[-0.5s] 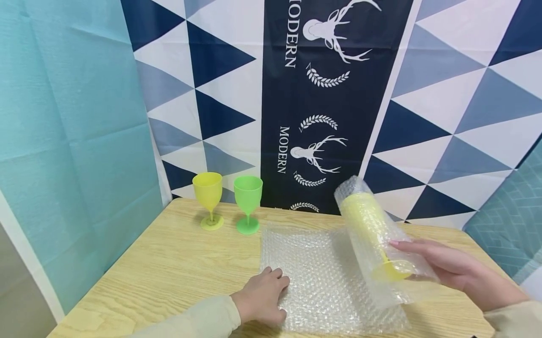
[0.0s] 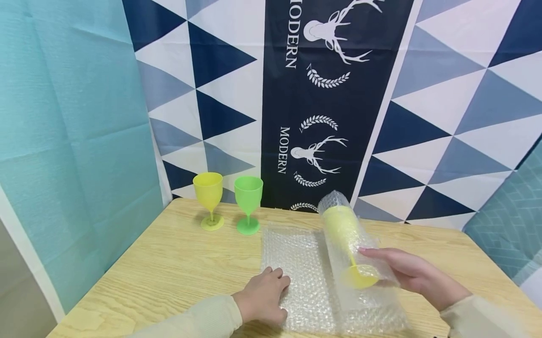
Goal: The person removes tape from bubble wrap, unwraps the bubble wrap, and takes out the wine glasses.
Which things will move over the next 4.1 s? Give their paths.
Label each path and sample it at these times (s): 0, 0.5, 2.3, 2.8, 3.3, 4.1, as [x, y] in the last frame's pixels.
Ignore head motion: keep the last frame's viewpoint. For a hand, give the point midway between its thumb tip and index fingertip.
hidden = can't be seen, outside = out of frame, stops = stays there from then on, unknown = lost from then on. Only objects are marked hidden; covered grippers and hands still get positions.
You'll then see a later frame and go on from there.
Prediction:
yellow plastic wine glass: [347, 240] [324, 258] hidden [324, 261] stops
clear bubble wrap sheet: [351, 252] [329, 269] hidden [328, 273] stops
left hand: [291, 305] [291, 306] [313, 273] [328, 265] stops
right hand: [368, 254] [344, 273] unknown

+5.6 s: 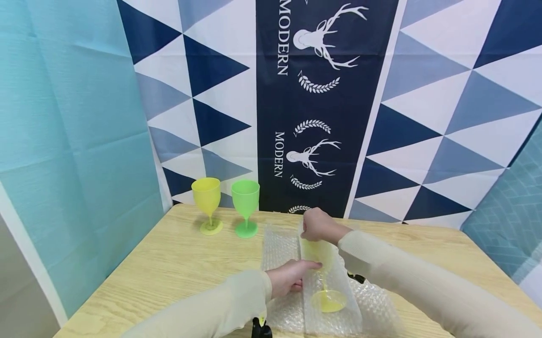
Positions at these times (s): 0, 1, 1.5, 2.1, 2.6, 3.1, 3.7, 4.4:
right hand: [315, 235] [316, 233] [315, 229] [324, 226] [324, 225] [328, 224] [335, 224] [345, 230]

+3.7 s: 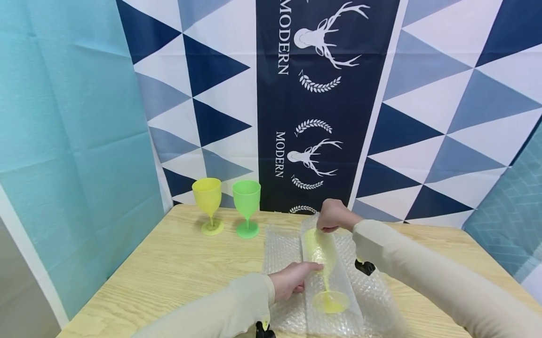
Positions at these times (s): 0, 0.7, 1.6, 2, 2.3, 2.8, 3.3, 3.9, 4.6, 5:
clear bubble wrap sheet: [329, 275] [331, 276] [345, 279] [348, 279] [347, 279] [346, 280] [343, 280] [344, 280] [338, 279] [335, 279]
right hand: [336, 224] [347, 231] [385, 243] [395, 247] [387, 243] [368, 247] [363, 285] [371, 309] [367, 312] [367, 312]

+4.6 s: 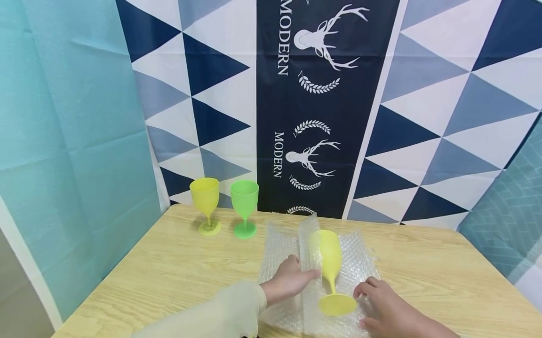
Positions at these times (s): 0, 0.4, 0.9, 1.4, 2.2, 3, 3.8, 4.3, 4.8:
clear bubble wrap sheet: [335, 280] [333, 279] [324, 280] [321, 280] stops
left hand: [318, 266] [328, 268] [312, 295] [286, 293] [284, 298] [287, 287] [330, 242] [332, 232] [336, 239]

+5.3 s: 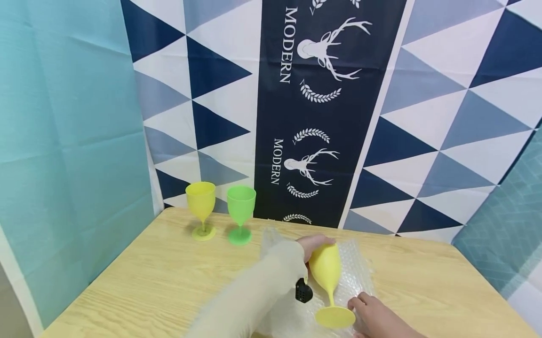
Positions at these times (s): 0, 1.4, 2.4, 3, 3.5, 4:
yellow plastic wine glass: [327, 274] [313, 272] [277, 251] [222, 213] [212, 228] hidden
left hand: [339, 247] [320, 241] [283, 217] [232, 198] [220, 209] unknown

